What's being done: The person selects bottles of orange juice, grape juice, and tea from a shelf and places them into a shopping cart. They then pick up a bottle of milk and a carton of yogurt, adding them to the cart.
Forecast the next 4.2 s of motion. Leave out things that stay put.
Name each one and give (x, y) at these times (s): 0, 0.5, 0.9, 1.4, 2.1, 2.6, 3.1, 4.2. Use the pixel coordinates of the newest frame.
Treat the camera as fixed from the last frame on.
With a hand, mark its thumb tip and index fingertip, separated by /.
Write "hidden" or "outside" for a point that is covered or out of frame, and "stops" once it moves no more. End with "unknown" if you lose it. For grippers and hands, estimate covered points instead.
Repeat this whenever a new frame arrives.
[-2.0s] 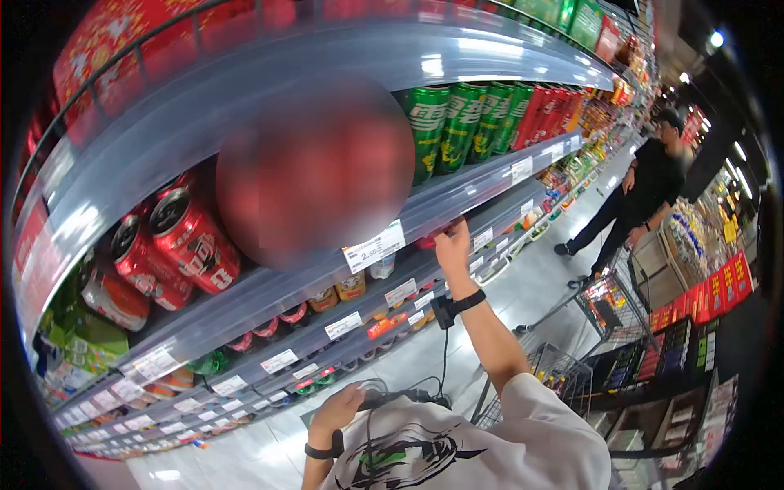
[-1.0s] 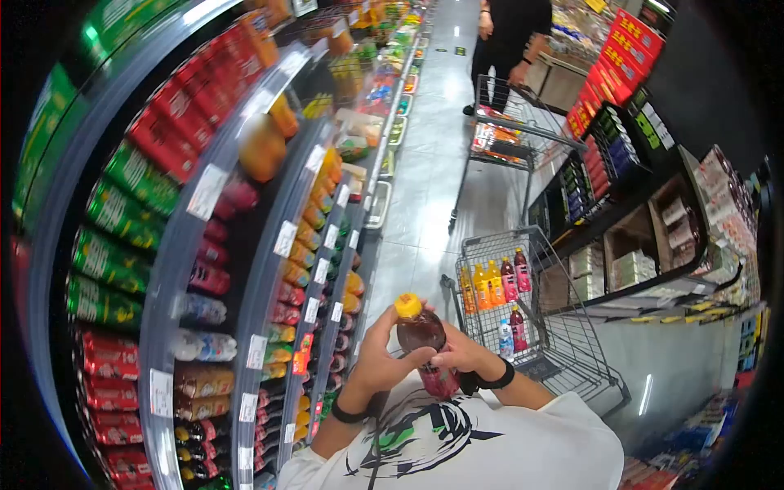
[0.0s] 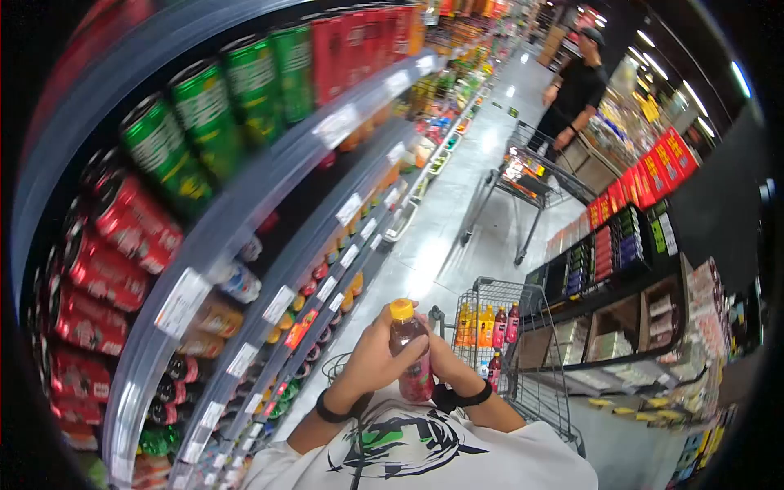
grape juice bottle with pink label: (410, 352) (346, 367) (439, 344) (517, 366) (507, 369) (514, 375) stops
left hand: (425, 342)/(412, 303) (340, 343)/(330, 324) (414, 335)/(411, 325) (452, 352)/(446, 353) (453, 365)/(452, 363) (451, 367)/(450, 364) (431, 370)/(428, 361) (277, 451)/(273, 438)
right hand: (425, 317)/(398, 312) (350, 355)/(336, 352) (444, 347)/(444, 346) (513, 361)/(526, 365) (506, 366)/(512, 364) (474, 383)/(480, 382) (486, 343)/(488, 340) (200, 342)/(191, 307)

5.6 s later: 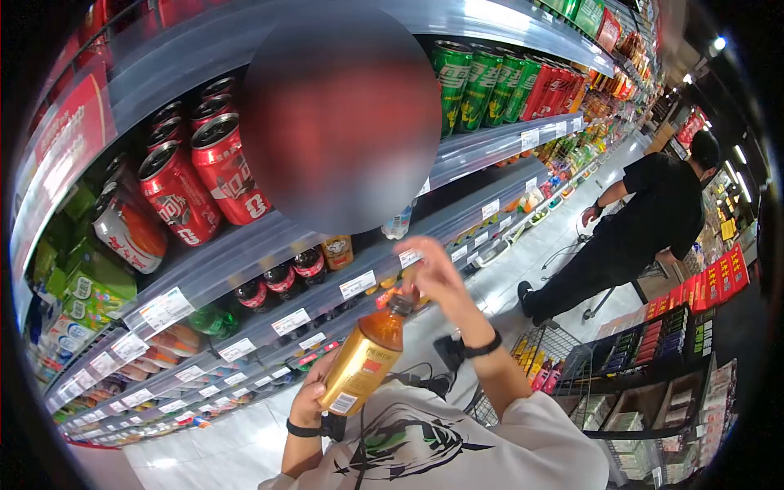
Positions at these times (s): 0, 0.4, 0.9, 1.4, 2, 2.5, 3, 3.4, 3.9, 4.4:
tea bottle with gold label: (364, 359) (342, 376) (367, 344) (496, 351) (570, 361) (587, 352) (572, 324) (568, 322) (555, 397) (518, 407)
left hand: (319, 387)/(354, 346) (305, 411)/(326, 363) (363, 390)/(345, 337) (471, 382)/(476, 334) (556, 374)/(565, 343) (585, 359)/(592, 329) (570, 334)/(581, 301) (562, 331)/(568, 302) (537, 386)/(532, 375) (524, 408)/(513, 401)
right hand: (409, 281)/(413, 245) (383, 220)/(399, 204) (401, 311)/(394, 290) (501, 355)/(509, 326) (575, 361)/(578, 345) (591, 353)/(590, 332) (569, 326)/(575, 312) (568, 319)/(574, 312) (555, 387)/(564, 392) (517, 403)/(523, 408)

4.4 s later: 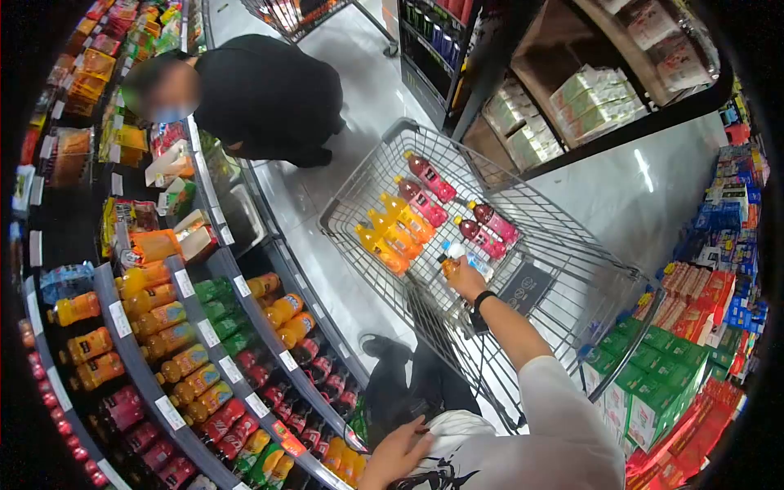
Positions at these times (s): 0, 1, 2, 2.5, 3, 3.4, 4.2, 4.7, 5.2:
left hand: (431, 441)/(420, 419) (410, 472)/(398, 450) outside outside outside outside outside outside outside
right hand: (447, 283)/(460, 264) (412, 288)/(412, 277) outside outside outside outside outside outside outside

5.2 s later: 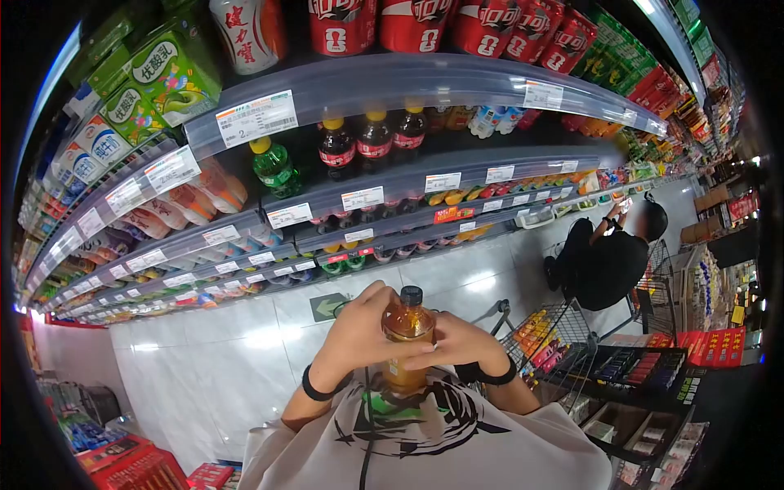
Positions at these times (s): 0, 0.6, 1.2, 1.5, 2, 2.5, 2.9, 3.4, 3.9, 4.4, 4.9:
tea bottle with gold label: (407, 343) (427, 336) (517, 325) (558, 316) (599, 324) (573, 370) (519, 370) (497, 365) stops
left hand: (424, 343)/(393, 313) (450, 335)/(417, 302) (536, 330)/(524, 299) (576, 308)/(560, 287) (605, 306)/(600, 294) (581, 319)/(578, 314) (564, 324)/(558, 321) (533, 327)/(526, 326) (464, 333)/(464, 326) (361, 337)/(369, 330) (376, 330)/(378, 317)
right hand: (407, 367)/(398, 325) (426, 363)/(417, 322) (515, 353)/(498, 319) (556, 334)/(547, 298) (609, 318)/(592, 306) (572, 361)/(569, 374) (517, 364)/(518, 376) (497, 365)/(494, 371) (550, 336)/(559, 337) (460, 186)/(480, 162) (403, 143)/(420, 112)

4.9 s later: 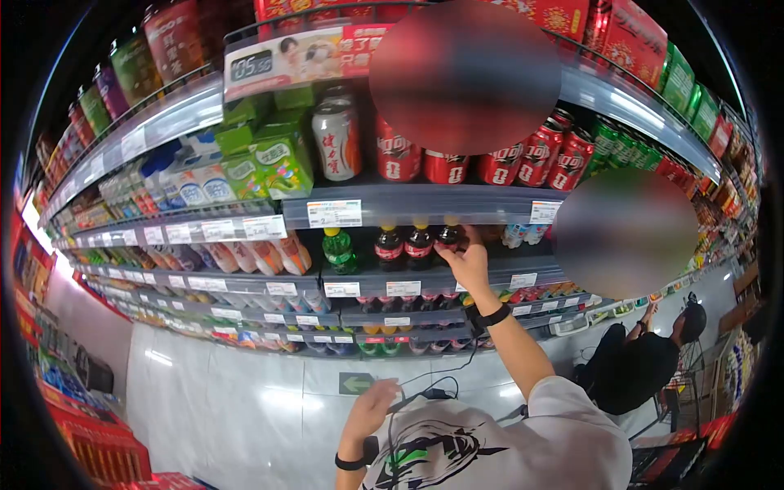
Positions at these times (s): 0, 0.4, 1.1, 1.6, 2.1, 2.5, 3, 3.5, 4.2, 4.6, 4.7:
small cola bottle with yellow cap: (450, 240) (462, 284) (467, 395) (536, 400) (600, 402) (603, 416) (553, 465) (528, 454) (537, 458) (558, 454) hidden
left hand: (391, 392)/(395, 383) (368, 392)/(374, 384) (369, 411)/(376, 405) (433, 414)/(439, 407) (531, 409)/(529, 405) (558, 417)/(550, 415) (560, 407)/(553, 404) (543, 419)/(534, 415) (542, 419)/(533, 416) (546, 413)/(540, 407) (548, 410)/(542, 404)
right hand: (439, 248)/(457, 224) (467, 295)/(478, 268) (493, 388)/(463, 367) (564, 395)/(536, 376) (616, 397)/(604, 381) (615, 419)/(606, 401) (562, 456)/(555, 463) (540, 454)/(525, 459) (536, 451)/(538, 457) (566, 454)/(563, 453) (572, 451)/(571, 449)

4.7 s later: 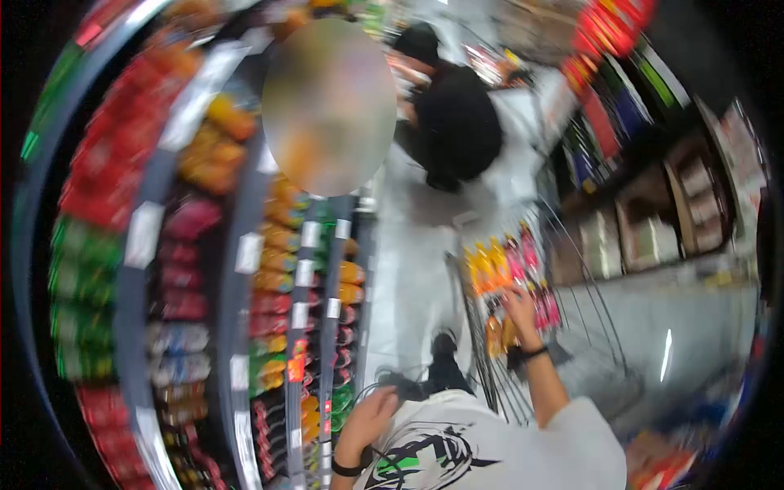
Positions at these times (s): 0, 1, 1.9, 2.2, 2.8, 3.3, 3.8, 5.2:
small cola bottle with yellow cap: hidden (212, 477) outside outside outside outside outside outside
left hand: (394, 401)/(391, 389) (280, 484)/(279, 471) (249, 483)/(236, 459) outside outside outside outside/(224, 487) outside/(221, 486)
right hand: (505, 290)/(502, 287) (215, 484)/(195, 464) (250, 488)/(238, 477) outside/(250, 487) (231, 480)/(245, 482) (230, 474)/(247, 482) (240, 468)/(254, 471) outside/(238, 486)

